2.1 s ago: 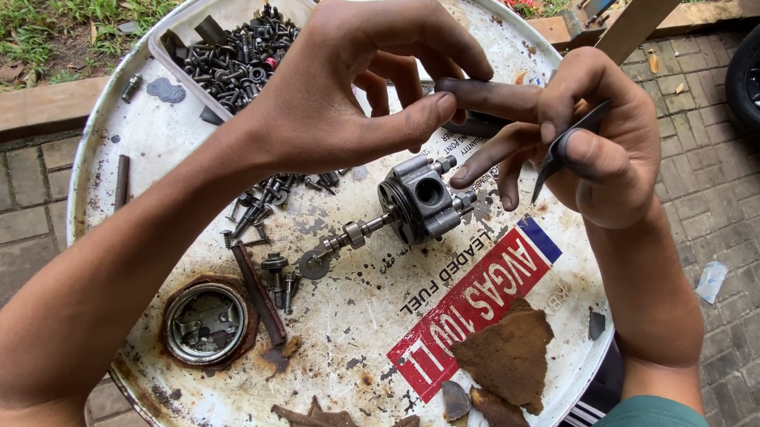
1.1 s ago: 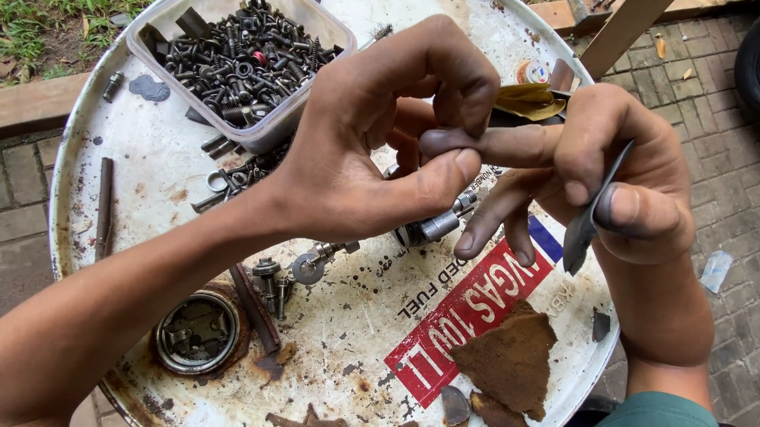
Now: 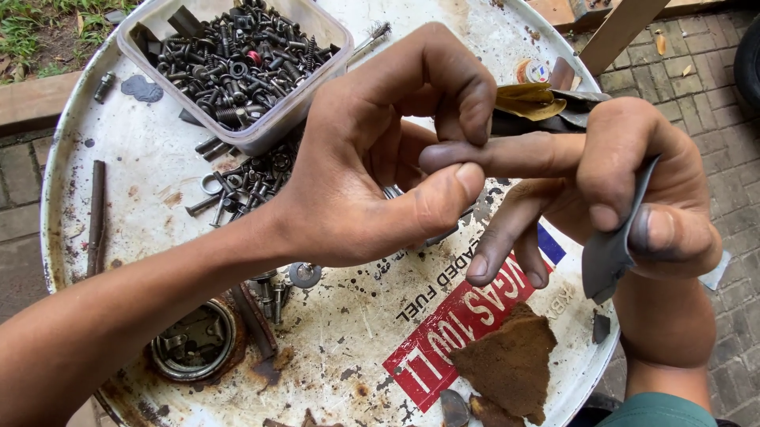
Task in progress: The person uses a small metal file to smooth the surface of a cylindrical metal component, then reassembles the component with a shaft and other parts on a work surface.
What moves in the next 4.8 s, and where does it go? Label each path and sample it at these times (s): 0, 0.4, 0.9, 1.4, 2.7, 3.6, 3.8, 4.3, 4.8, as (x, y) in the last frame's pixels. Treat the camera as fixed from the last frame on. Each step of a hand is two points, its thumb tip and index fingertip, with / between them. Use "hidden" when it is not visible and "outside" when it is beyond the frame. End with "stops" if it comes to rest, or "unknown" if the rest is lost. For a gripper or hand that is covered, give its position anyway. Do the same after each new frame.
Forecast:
dark gray sandpaper piece: (613, 243) (615, 250) (591, 259) (567, 266) (590, 302) (598, 330) (583, 335) (556, 349) (548, 351)
left hand: (479, 166)/(472, 128) (483, 170)/(483, 125) (472, 164)/(477, 122) (484, 158)/(479, 103) (491, 178)/(483, 139) (495, 221)/(484, 171) (487, 211)/(467, 167) (463, 206)/(457, 167) (472, 198)/(457, 170)
right hand: (621, 218)/(591, 200) (627, 232)/(598, 210) (607, 255)/(591, 239) (589, 264)/(574, 258) (618, 293)/(591, 289) (634, 315)/(606, 311) (629, 324)/(582, 318) (599, 337)/(573, 343) (612, 343)/(575, 354)

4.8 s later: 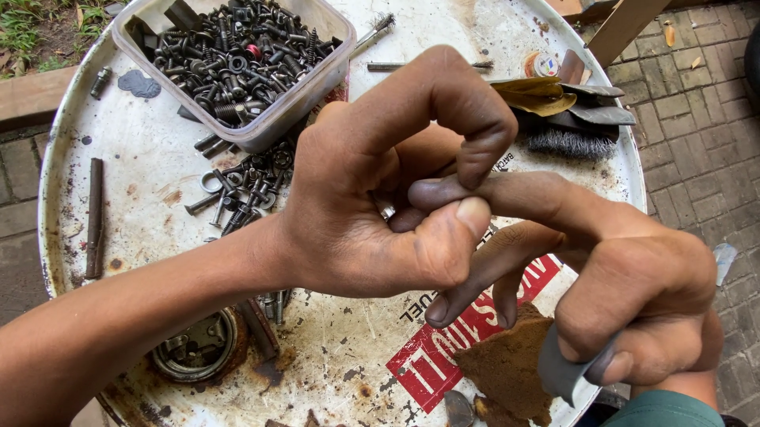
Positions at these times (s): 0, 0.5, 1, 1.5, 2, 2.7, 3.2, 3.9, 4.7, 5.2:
dark gray sandpaper piece: (564, 368) (514, 374) (465, 317) (473, 304) (500, 315) (545, 317) (545, 300) (551, 294) (539, 290) (544, 297)
left hand: (484, 204)/(466, 173) (473, 210)/(476, 181) (463, 186)/(463, 141) (437, 155)/(454, 131) (449, 171)/(470, 123) (430, 165)/(470, 123) (510, 151)/(490, 94) (505, 132)/(494, 90) (483, 139)/(488, 100) (519, 179)/(490, 108)
right hand: (642, 372)/(589, 368) (554, 337)/(540, 360) (497, 342)/(473, 313) (492, 323)/(477, 294) (533, 324)/(508, 307) (575, 318)/(559, 314) (581, 303)/(553, 285) (582, 299)/(553, 279) (561, 296)/(547, 277) (580, 305)/(546, 286)

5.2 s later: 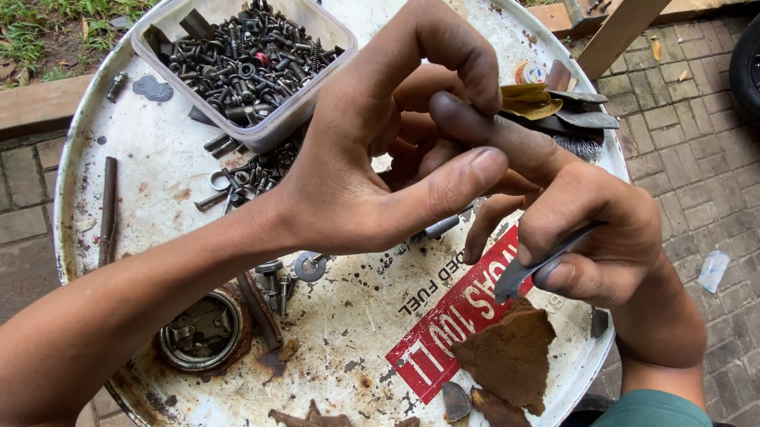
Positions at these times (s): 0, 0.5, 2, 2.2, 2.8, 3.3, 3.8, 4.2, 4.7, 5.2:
dark gray sandpaper piece: (527, 268) (528, 268) (530, 267) (527, 269) (527, 272) (529, 273) (532, 273) (529, 275) (530, 273) (595, 292)
left hand: (501, 157)/(476, 98) (501, 140)/(478, 93) (496, 168)/(474, 105) (477, 140)/(474, 103) (488, 155)/(478, 106) (504, 169)/(478, 109) (489, 152)/(480, 110) (496, 168)/(478, 114) (504, 175)/(477, 116) (496, 189)/(479, 133)
right hand: (557, 271)/(530, 260) (556, 273)/(528, 259) (555, 271)/(523, 257) (553, 273)/(528, 254) (555, 277)/(530, 258) (558, 276)/(526, 257) (558, 279)/(529, 256) (555, 278)/(529, 259) (558, 279)/(530, 260) (626, 276)/(605, 269)

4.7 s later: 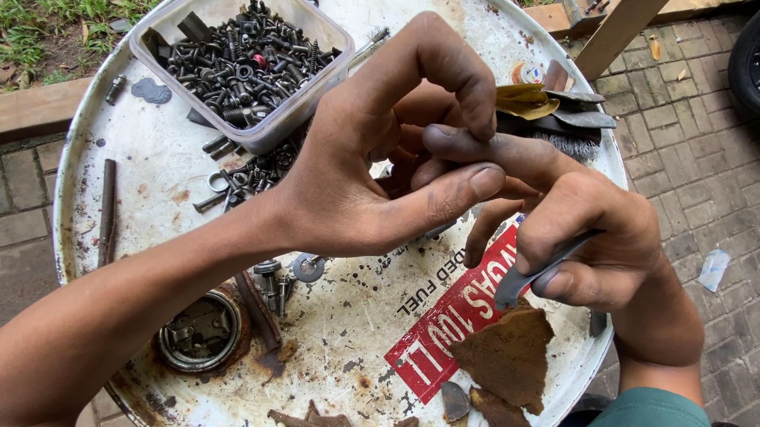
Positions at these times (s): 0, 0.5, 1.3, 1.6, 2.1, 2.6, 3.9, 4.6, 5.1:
dark gray sandpaper piece: (526, 275) (590, 294) (632, 301) (633, 300) (684, 250) (679, 248) (649, 273) (650, 276) (648, 267)
left hand: (498, 178)/(470, 120) (489, 193)/(473, 137) (484, 221)/(470, 158) (483, 199)/(466, 155) (495, 178)/(482, 114) (491, 189)/(469, 131) (460, 159)/(448, 146) (463, 164)/(450, 152) (473, 158)/(461, 125)
right hand: (553, 281)/(526, 262) (619, 278)/(600, 270) (675, 276)/(639, 275) (671, 266)/(644, 262) (704, 186)/(683, 211) (669, 164)/(679, 210) (664, 209)/(654, 240) (671, 210)/(666, 248) (667, 194)/(657, 234)

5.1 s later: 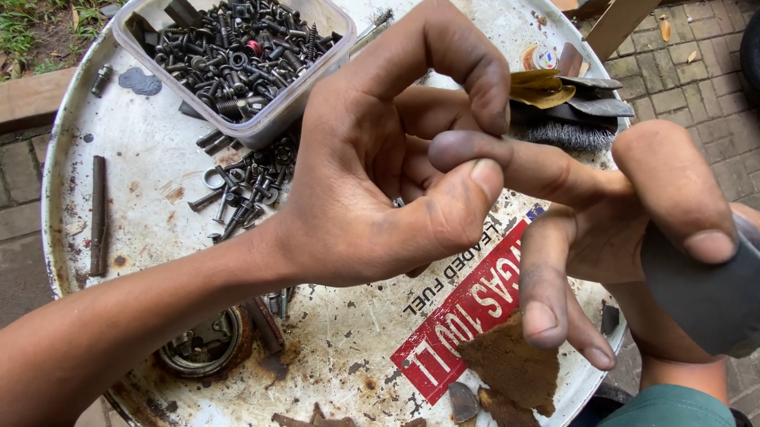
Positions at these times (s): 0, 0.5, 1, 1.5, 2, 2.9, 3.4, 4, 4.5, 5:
dark gray sandpaper piece: (703, 291) (708, 309) (698, 325) (700, 335) (700, 345) (699, 346) (697, 315) (703, 309) (694, 322) (688, 322)
left hand: (498, 164)/(482, 124) (492, 180)/(476, 137) (485, 186)/(474, 154) (487, 187)/(479, 162) (472, 201)/(476, 162) (487, 189)/(476, 159) (492, 161)/(475, 140) (489, 169)/(474, 150) (477, 166)/(467, 154) (468, 173)/(465, 155)
right hand: (736, 209)/(709, 250) (749, 233)/(716, 268) (739, 266)/(701, 289) (742, 277)/(706, 299) (735, 298)/(697, 315) (742, 282)/(701, 308) (738, 240)/(714, 275) (756, 264)/(742, 268) (724, 274)/(734, 284) (725, 271)/(731, 289)

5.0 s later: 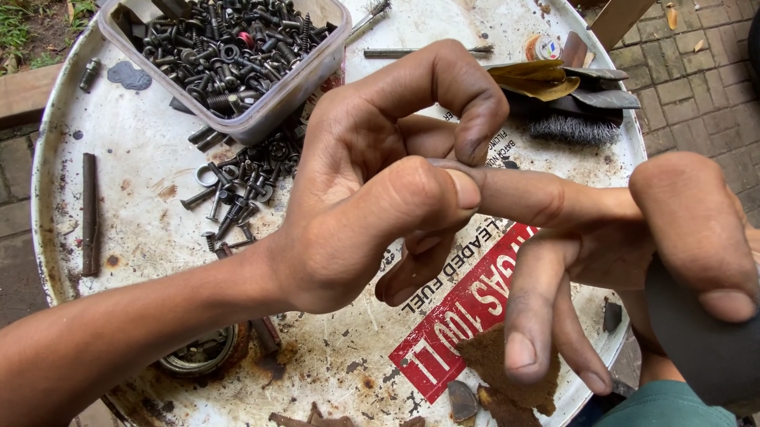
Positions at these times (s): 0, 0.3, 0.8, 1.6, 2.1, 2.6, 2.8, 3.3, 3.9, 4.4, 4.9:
dark gray sandpaper piece: (705, 340) (706, 342) (521, 187) hidden hidden (478, 227) (462, 209) (446, 206) (460, 199) (447, 208) (428, 215)
cylindrical metal component with shaft: (416, 203) (416, 203) (416, 203) (416, 203) (416, 203) (416, 203) (416, 203) (414, 214) (418, 210) (411, 213) (405, 223)
left hand: (466, 178)/(462, 156) (466, 178)/(457, 156) (479, 105)/(471, 71) (450, 125)/(410, 139) (449, 127)/(414, 143) (453, 128)/(403, 148) (458, 146)/(418, 157) (450, 160)/(416, 152) (448, 155)/(458, 142) (448, 154)/(407, 165) (453, 154)/(422, 169)
right hand: (750, 287)/(753, 304) (737, 249)/(737, 304) (502, 194)/(490, 180) (470, 227)/(466, 205) (469, 236)/(464, 230) (478, 232)/(492, 215) (462, 194)/(460, 179) (454, 206)/(440, 199) (469, 205)/(463, 193) (448, 212)/(442, 191) (435, 217)/(407, 197)

